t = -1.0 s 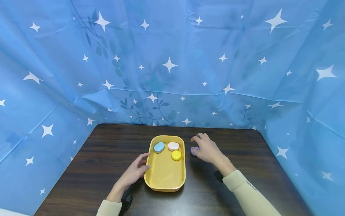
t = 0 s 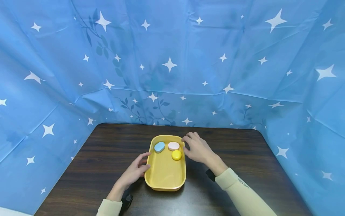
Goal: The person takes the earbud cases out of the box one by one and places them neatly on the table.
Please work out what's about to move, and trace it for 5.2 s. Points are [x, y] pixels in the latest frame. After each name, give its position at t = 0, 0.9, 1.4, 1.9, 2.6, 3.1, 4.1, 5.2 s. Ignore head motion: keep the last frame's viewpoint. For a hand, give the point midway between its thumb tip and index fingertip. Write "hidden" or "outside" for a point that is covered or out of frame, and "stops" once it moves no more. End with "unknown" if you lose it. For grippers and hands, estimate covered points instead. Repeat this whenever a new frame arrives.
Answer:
right hand: [185, 146] [176, 149] [173, 151] [171, 153] [171, 156] [170, 157] [169, 160] [168, 164]

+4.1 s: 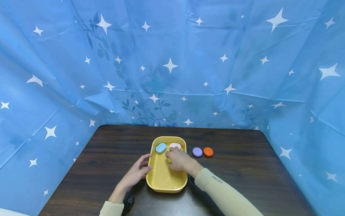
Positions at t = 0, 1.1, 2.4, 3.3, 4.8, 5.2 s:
right hand: [170, 161] [169, 165] [169, 162] [176, 159] [189, 153] [193, 153]

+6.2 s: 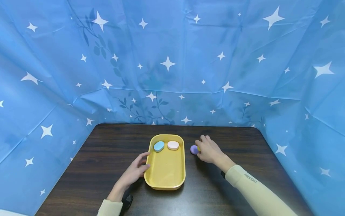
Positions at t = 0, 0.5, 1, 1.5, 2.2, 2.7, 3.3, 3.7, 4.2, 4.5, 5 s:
round yellow earbud case: [200, 148] [205, 146] [210, 146] [213, 147] [215, 149] stops
right hand: [201, 150] [206, 147] [211, 147] [214, 149] [215, 151] [214, 147] [207, 144] [201, 144] [196, 144] [191, 144] [184, 144]

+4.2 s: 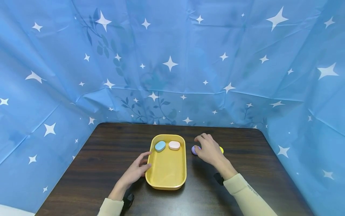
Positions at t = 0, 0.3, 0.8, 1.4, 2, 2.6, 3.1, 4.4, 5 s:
right hand: [197, 144] [193, 144] [185, 145] [180, 143] [175, 143] [174, 144] [172, 146] [170, 148] [169, 151]

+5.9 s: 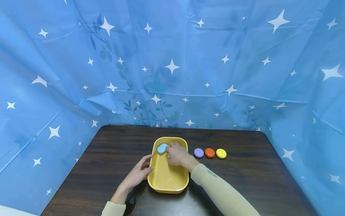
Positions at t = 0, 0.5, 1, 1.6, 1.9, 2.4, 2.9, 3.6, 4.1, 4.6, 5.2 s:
right hand: [170, 156] [170, 157] [170, 154] [172, 153] [174, 152] [178, 153] [185, 152] [195, 152] [201, 152] [208, 153] [217, 152]

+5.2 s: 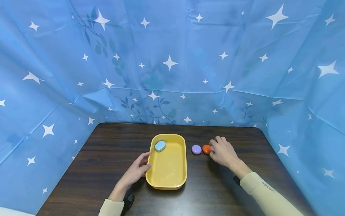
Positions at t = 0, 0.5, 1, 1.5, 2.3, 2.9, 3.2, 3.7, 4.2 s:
right hand: [214, 149] [221, 148] [227, 146] [230, 148] [229, 149] [228, 145] [225, 144] [219, 143] [212, 142]

